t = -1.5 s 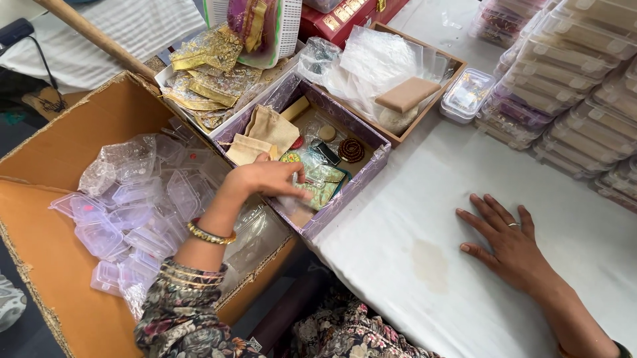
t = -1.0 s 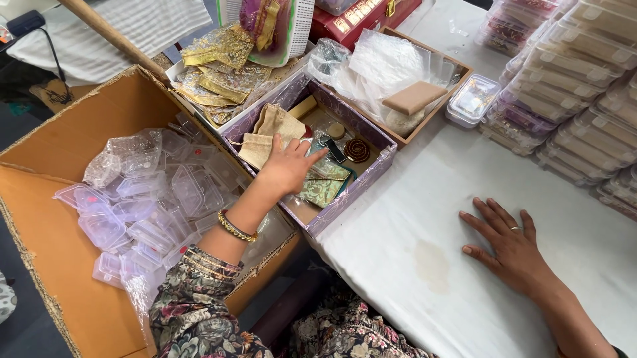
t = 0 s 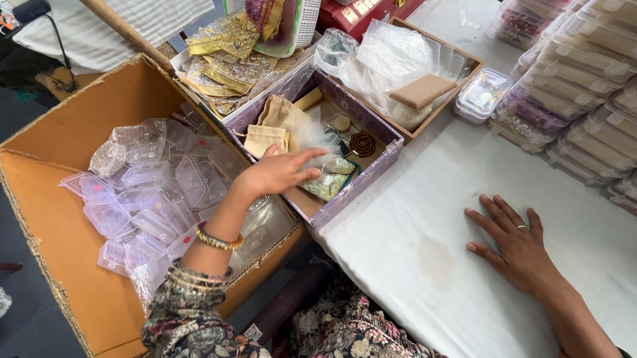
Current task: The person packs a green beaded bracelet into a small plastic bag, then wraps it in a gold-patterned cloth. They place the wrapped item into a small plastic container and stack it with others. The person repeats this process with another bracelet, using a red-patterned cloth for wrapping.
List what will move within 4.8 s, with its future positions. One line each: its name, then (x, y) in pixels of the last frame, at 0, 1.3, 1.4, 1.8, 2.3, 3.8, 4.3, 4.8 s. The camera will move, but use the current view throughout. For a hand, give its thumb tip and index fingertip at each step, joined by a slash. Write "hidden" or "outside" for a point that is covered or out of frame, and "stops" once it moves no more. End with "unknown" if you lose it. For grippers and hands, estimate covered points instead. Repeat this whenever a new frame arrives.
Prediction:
clear plastic hinged container: hidden hidden (212, 192) (312, 182) (543, 225) (567, 252) (585, 242) (585, 242)
left hand: (319, 172)/(325, 149) (236, 219)/(226, 211) (215, 195)/(204, 185) (283, 185)/(264, 151) (548, 228)/(565, 179) (534, 258)/(576, 226) (521, 282)/(566, 228) (521, 277)/(559, 229)
right hand: (470, 249)/(468, 213) (469, 242)/(467, 209) (469, 242)/(467, 209) (466, 241)/(464, 209) (536, 238)/(575, 208) outside outside outside

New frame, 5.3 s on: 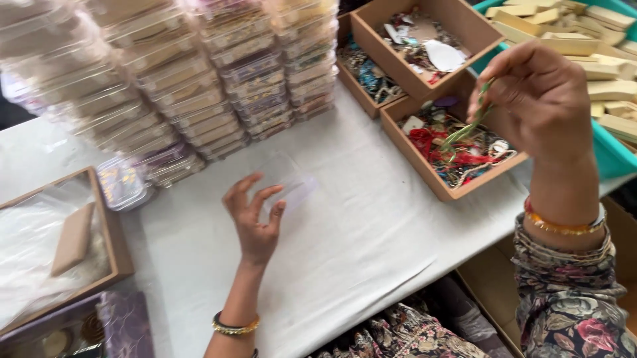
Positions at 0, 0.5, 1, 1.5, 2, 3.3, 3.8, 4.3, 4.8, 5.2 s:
green beaded bracelet: (470, 121) (310, 170) (268, 204) (294, 208) (285, 206) (299, 227) (296, 232) (296, 234) (295, 234) (293, 226)
small clear plastic bag: hidden hidden hidden hidden hidden hidden hidden hidden outside (61, 153)
left hand: (289, 202)/(277, 190) (299, 208)/(313, 196) (236, 195)/(252, 199) (299, 204)/(308, 204) (290, 204)/(291, 202) (157, 196)/(154, 189) (13, 279)/(5, 293) (44, 268)/(5, 292) outside (72, 199)/(56, 179)
right hand: (490, 79)/(489, 82) (320, 134)/(317, 133) (304, 215)/(300, 211) (299, 204)/(297, 200) (298, 198)/(295, 195) (294, 218)/(282, 220) (291, 226)/(280, 226) (290, 229)/(280, 231) (288, 229)/(277, 231) (287, 224)/(275, 217)

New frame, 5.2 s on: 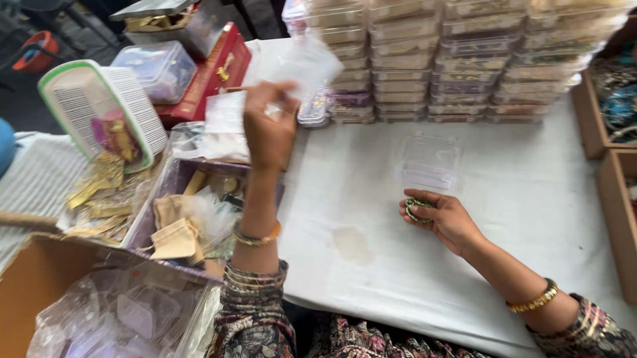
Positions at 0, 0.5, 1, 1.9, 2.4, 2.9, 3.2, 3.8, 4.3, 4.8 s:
clear plastic hinged container: (430, 162) (453, 142) (439, 139) stops
green beaded bracelet: (417, 210) (488, 167) (475, 173) (466, 178) (462, 180) (458, 185) (455, 188) (456, 186) (457, 185) (431, 199)
small clear plastic bag: (304, 68) (445, 186) (442, 187) (434, 192) (429, 201) (433, 201) (437, 190) (428, 184) (432, 190) (431, 201)
left hand: (293, 102)/(294, 84) (424, 210)/(435, 206) (431, 207)/(430, 207) (435, 199)/(433, 204) (432, 193)/(431, 201) (435, 201)/(427, 204) (431, 195)/(426, 199) (413, 174)/(408, 173) (427, 206)/(445, 196) (427, 208)/(430, 201)
right hand: (414, 205)/(406, 193) (488, 161)/(486, 147) (461, 178)/(456, 170) (445, 191)/(445, 190) (444, 192)/(440, 186) (441, 191)/(440, 190) (434, 199)/(427, 192) (441, 204)/(443, 205) (449, 192)/(443, 188) (442, 208)/(434, 204)

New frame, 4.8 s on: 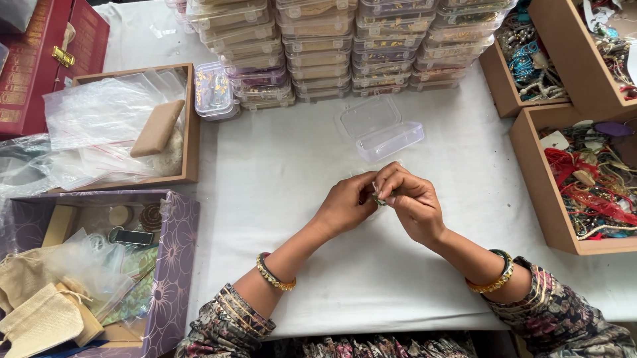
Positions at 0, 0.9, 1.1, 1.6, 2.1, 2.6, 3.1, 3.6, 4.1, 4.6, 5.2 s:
green beaded bracelet: (380, 196) (371, 186) (369, 190) (366, 197) (371, 188) (373, 190) (374, 193) (392, 175) (366, 177) (390, 171) (387, 175)
small clear plastic bag: (378, 196) (371, 187) (370, 190) (367, 195) (371, 189) (372, 180) (374, 176) (377, 165) (363, 163) (372, 156) (373, 161)
left hand: (374, 202)/(376, 194) (358, 184)/(358, 173) (358, 178)/(359, 174) (355, 182)/(369, 180) (360, 186)/(375, 177) (359, 181)/(368, 174) (363, 171)/(361, 167) (352, 160)/(354, 161) (338, 148)/(345, 150) (338, 155)/(344, 155) (347, 162)/(348, 150)
right hand: (392, 203)/(385, 202) (387, 189)/(383, 178) (388, 187)/(382, 185) (378, 198)/(379, 192) (388, 185)/(381, 179) (385, 187)/(389, 180) (383, 192)/(384, 146) (410, 160)/(402, 156) (389, 174)/(397, 134) (405, 162)/(403, 150) (401, 162)/(401, 154)

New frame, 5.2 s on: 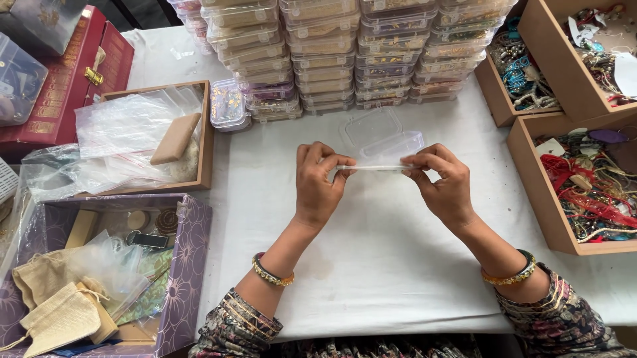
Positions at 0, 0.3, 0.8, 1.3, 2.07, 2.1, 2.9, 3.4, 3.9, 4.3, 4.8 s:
green beaded bracelet: (390, 181) (388, 183) (365, 212) (369, 209) (382, 183) (381, 181) (378, 183) (360, 217) (363, 215) (359, 223) (358, 231)
small clear plastic bag: (376, 168) (374, 175) (360, 192) (373, 205) (383, 180) (382, 178) (381, 177) (361, 211) (365, 209) (360, 216) (360, 225)
left hand: (351, 169)/(352, 158) (353, 161)/(351, 168) (367, 172)/(361, 175) (382, 191)/(382, 175) (381, 186)/(381, 161) (381, 186)/(380, 159) (212, 153)/(205, 140) outside outside outside outside
right hand: (404, 169)/(403, 161) (404, 173)/(402, 174) (375, 214)/(376, 205) (379, 207)/(375, 203) (394, 190)/(396, 174) (394, 189)/(397, 174) (390, 182)/(388, 172) (370, 217)/(360, 205) (371, 213)/(365, 204) (365, 218)/(360, 210) (365, 229)/(357, 218)

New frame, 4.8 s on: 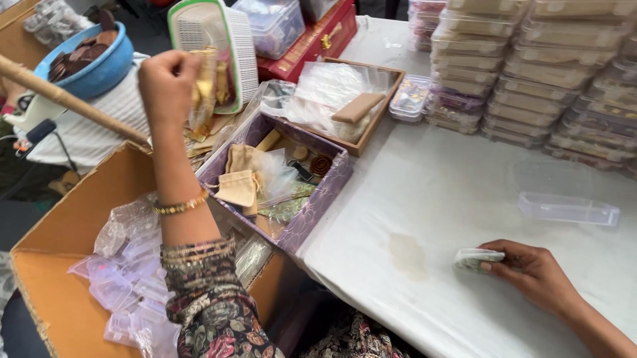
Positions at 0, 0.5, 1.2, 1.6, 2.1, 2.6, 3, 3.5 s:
green beaded bracelet: (472, 264) (471, 267) (477, 260) (474, 263) (471, 266) (527, 225) (510, 229) hidden
small clear plastic bag: (478, 260) (477, 263) (483, 255) (481, 258) (476, 262) (536, 225) (519, 228) (517, 235)
gold-patterned white cloth pouch: (203, 87) (217, 119) (167, 152) stops
red-patterned cloth pouch: hidden hidden (196, 132) (203, 128) (246, 95) (434, 173) (421, 178) (430, 185)
left hand: (195, 54)/(198, 63) (185, 72)/(182, 76) (204, 136)/(196, 135) (193, 118)/(189, 119) (244, 56)/(247, 73) (477, 230)/(474, 207) (456, 214)/(454, 211) (460, 217)/(467, 207)
right hand: (483, 266)/(478, 252) (481, 271)/(476, 256) (488, 261)/(488, 249) (485, 264)/(484, 253) (481, 269)/(479, 255) (541, 234)/(544, 221) (522, 236)/(524, 223) (515, 241)/(516, 227)

